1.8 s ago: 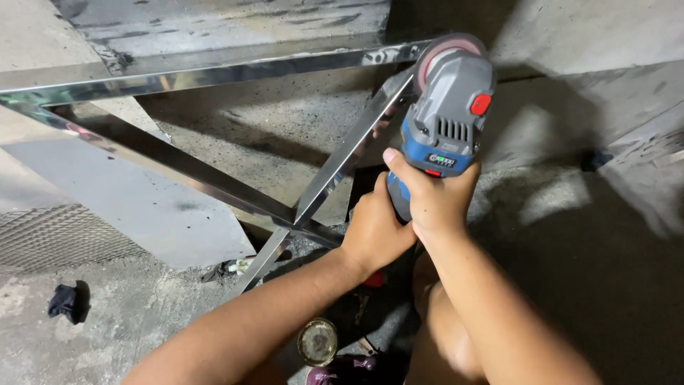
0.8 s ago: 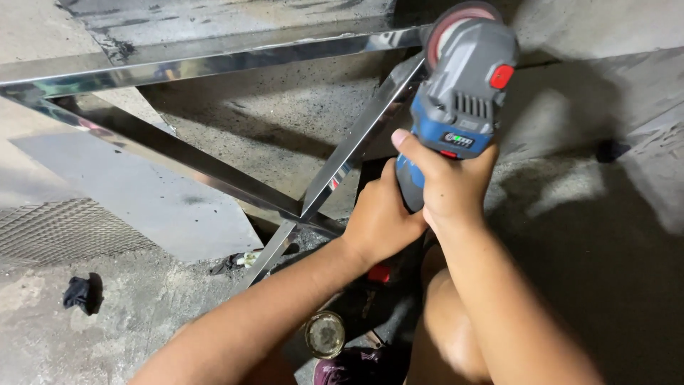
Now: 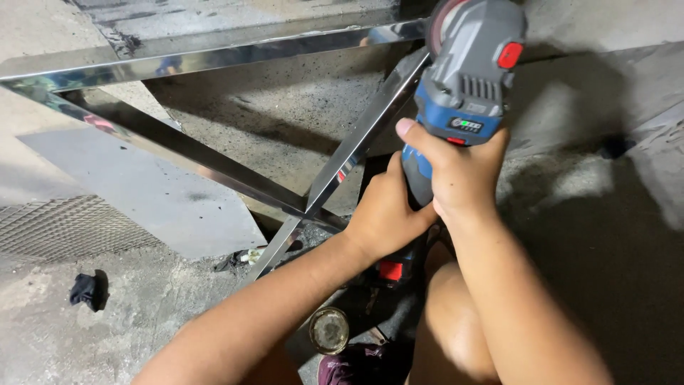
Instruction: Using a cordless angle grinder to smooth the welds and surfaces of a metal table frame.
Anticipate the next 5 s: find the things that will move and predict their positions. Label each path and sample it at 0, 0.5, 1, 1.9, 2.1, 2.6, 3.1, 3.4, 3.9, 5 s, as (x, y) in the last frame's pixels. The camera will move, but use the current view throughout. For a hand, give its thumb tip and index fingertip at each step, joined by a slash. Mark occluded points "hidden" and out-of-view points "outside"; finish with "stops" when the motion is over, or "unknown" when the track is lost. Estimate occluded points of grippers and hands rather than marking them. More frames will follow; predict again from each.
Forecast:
blue and gray cordless angle grinder: (451, 128) (424, 134) (401, 138) (408, 140) (424, 136) (418, 133) (418, 139) (420, 142) (415, 144) (413, 139)
left hand: (443, 200)/(403, 160) (427, 219)/(391, 175) (394, 230)/(380, 180) (403, 237)/(380, 194) (406, 233)/(380, 184) (409, 231)/(385, 177) (411, 236)/(382, 193) (401, 234)/(376, 188) (396, 223)/(372, 181) (404, 228)/(374, 184)
right hand: (406, 127)/(434, 106) (376, 144)/(403, 108) (356, 146)/(385, 109) (362, 163)/(406, 106) (387, 153)/(413, 115) (404, 147)/(395, 117) (464, 125)/(405, 131) (458, 128)/(403, 136) (440, 137)/(418, 121) (427, 131)/(431, 109)

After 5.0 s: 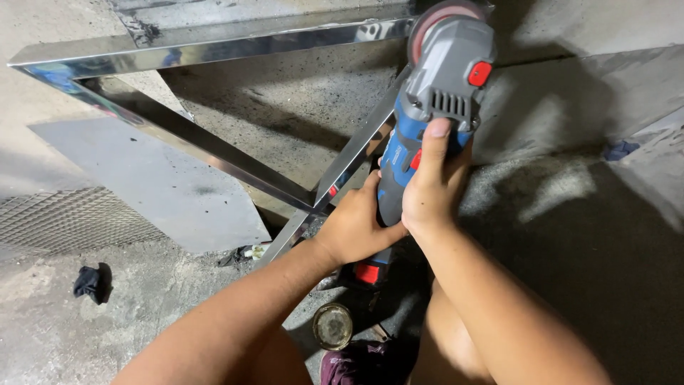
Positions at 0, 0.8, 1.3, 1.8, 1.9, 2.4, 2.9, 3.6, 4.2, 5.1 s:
blue and gray cordless angle grinder: (420, 134) (380, 137) (355, 140) (365, 139) (358, 140) (354, 141) (378, 137) (363, 126) (332, 131) (336, 143)
left hand: (410, 223)/(381, 179) (404, 221)/(375, 195) (391, 217)/(362, 192) (391, 223)/(363, 198) (389, 220)/(362, 195) (385, 219)/(358, 193) (382, 220)/(354, 189) (384, 220)/(353, 191) (375, 213)/(348, 190) (374, 219)/(349, 201)
right hand: (435, 125)/(439, 103) (371, 132)/(385, 106) (344, 138)/(356, 110) (357, 135)/(369, 109) (346, 137)/(360, 109) (345, 132)/(354, 112) (377, 118)/(384, 100) (352, 117)/(361, 99) (312, 123)/(325, 97) (317, 141)/(340, 111)

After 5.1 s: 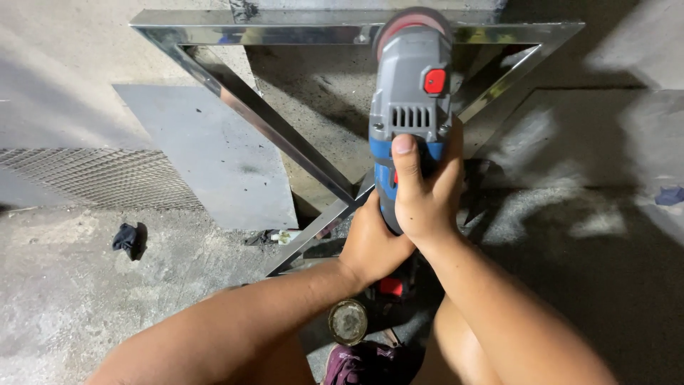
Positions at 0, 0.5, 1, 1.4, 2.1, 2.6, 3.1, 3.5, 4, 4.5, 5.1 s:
blue and gray cordless angle grinder: (404, 141) (389, 144) (389, 142) (397, 141) (400, 147) (430, 153) (401, 147) (386, 146) (410, 146) (401, 146) (427, 152)
left hand: (428, 222)/(401, 200) (423, 220)/(396, 201) (429, 215)/(400, 195) (424, 221)/(398, 200) (431, 225)/(403, 202) (443, 232)/(414, 208) (437, 220)/(409, 200) (428, 218)/(401, 198) (431, 224)/(401, 197) (435, 220)/(404, 196) (444, 232)/(411, 203)
right hand: (394, 136)/(418, 109) (379, 141)/(400, 110) (378, 132)/(405, 92) (391, 132)/(414, 93) (393, 138)/(414, 101) (431, 137)/(450, 110) (390, 135)/(413, 100) (371, 140)/(397, 97) (406, 137)/(416, 112) (390, 138)/(409, 107) (424, 142)/(439, 118)

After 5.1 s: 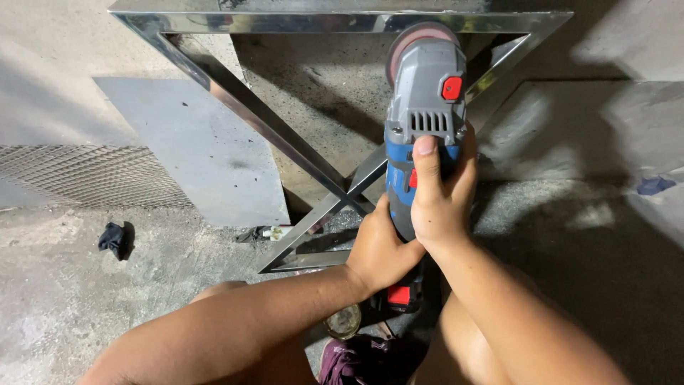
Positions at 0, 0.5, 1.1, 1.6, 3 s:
blue and gray cordless angle grinder: (420, 148) (383, 141) (390, 139) (419, 145) (453, 148)
left hand: (438, 228)/(404, 199) (426, 211)/(397, 190) (426, 214)/(395, 190) (432, 225)/(397, 197) (454, 235)/(418, 198)
right hand: (417, 138)/(432, 112) (371, 133)/(398, 92) (381, 134)/(400, 102) (423, 133)/(425, 117) (467, 144)/(471, 118)

